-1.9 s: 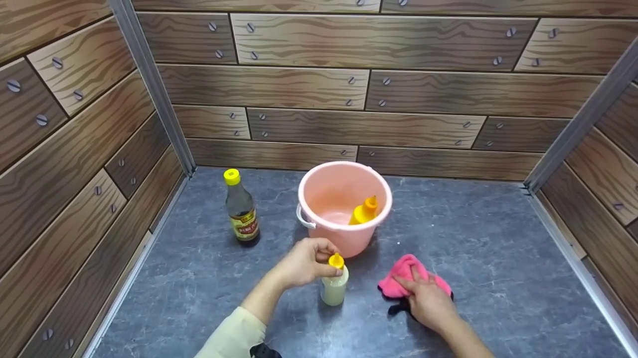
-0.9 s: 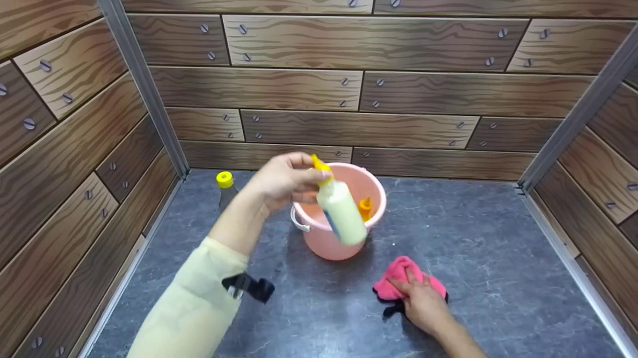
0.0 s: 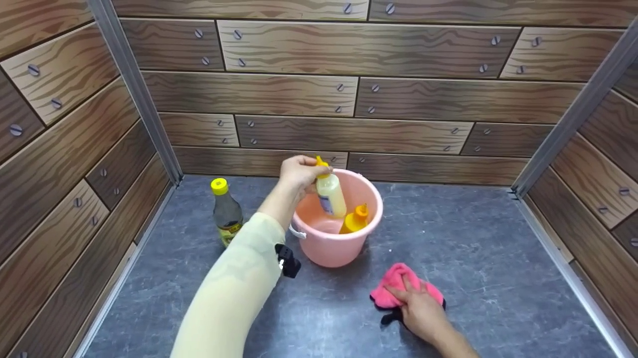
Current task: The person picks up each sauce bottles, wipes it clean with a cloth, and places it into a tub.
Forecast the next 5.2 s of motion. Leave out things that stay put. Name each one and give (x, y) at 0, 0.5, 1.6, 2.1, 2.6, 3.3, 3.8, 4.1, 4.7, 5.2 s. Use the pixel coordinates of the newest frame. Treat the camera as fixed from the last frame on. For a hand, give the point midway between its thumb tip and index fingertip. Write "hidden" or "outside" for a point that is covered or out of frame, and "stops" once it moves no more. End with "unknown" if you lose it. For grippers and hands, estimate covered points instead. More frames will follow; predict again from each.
cream squeeze bottle with yellow nozzle: (330, 194) (333, 203) (332, 211) stops
left hand: (336, 173) (343, 184) (345, 193) (347, 198) (345, 187) (302, 146) (229, 147) (220, 170) (239, 193) (246, 199)

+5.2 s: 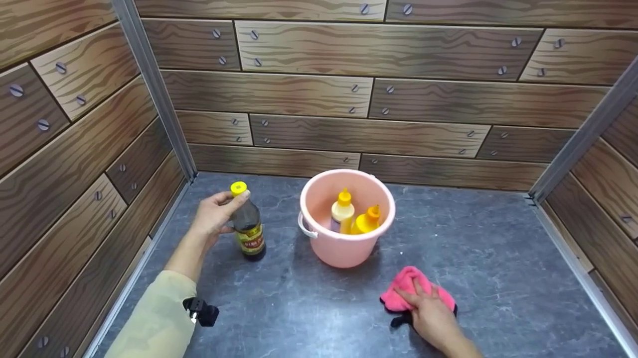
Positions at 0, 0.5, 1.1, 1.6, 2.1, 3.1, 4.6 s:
dark sauce bottle with yellow cap: (248, 225) (267, 241) (300, 260) (319, 274) (341, 282) (348, 284) (343, 290)
pink cloth with black edge: (414, 290) (414, 291) (414, 291) (413, 291) (414, 292) (415, 293) (359, 274)
left hand: (259, 197) (281, 217) (317, 236) (337, 251) (361, 261) (370, 256) (370, 258)
right hand: (409, 299) (411, 300) (411, 300) (410, 299) (411, 300) (414, 301) (363, 288)

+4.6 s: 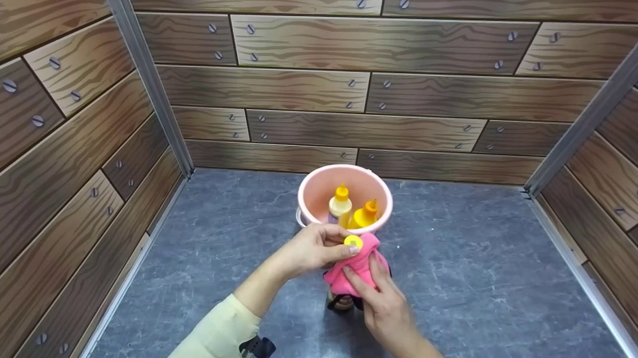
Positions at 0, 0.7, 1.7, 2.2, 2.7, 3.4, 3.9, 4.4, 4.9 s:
pink cloth with black edge: (357, 267) (358, 276) (359, 287) (359, 289) (360, 294) (360, 301) (364, 305) (370, 309) (386, 298)
right hand: (360, 281) (360, 290) (362, 303) (364, 304) (363, 310) (364, 316) (364, 321) (364, 325) (384, 309)

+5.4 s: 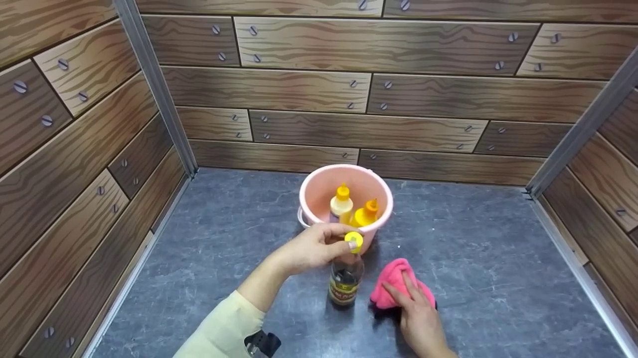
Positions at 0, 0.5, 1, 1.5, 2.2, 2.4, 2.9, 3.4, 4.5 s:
pink cloth with black edge: (401, 285) (397, 278) (388, 272) (374, 265) (364, 263) (363, 262) (362, 265) (360, 271) (361, 279)
right hand: (400, 297) (405, 291) (398, 286) (383, 277) (369, 275) (366, 275) (365, 281) (365, 286) (367, 296)

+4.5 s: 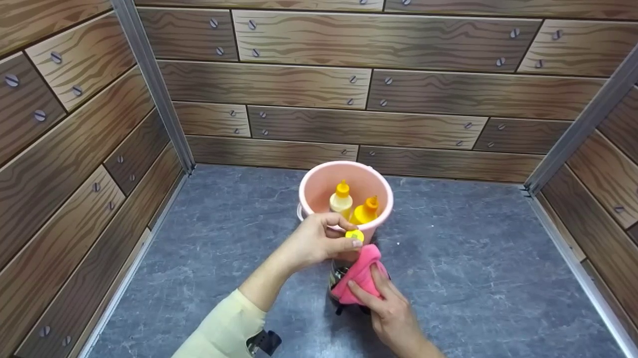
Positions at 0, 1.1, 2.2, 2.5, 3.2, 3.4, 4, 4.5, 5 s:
pink cloth with black edge: (361, 276) (360, 282) (363, 291) (363, 294) (368, 299) (371, 300) (397, 274) (403, 269) (390, 265)
right hand: (367, 293) (367, 299) (366, 308) (366, 311) (366, 314) (367, 315) (399, 287) (410, 283) (399, 278)

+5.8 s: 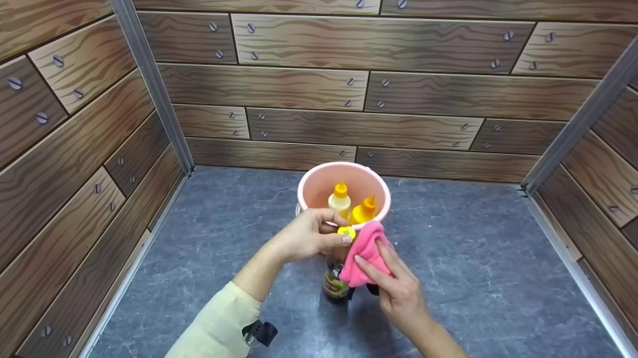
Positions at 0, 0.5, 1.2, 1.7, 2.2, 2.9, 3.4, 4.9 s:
pink cloth with black edge: (368, 256) (362, 255) (355, 254) (356, 258) (356, 264) (355, 270) (355, 272) (354, 282)
right hand: (376, 269) (369, 266) (362, 266) (360, 273) (361, 280) (360, 286) (360, 288) (360, 298)

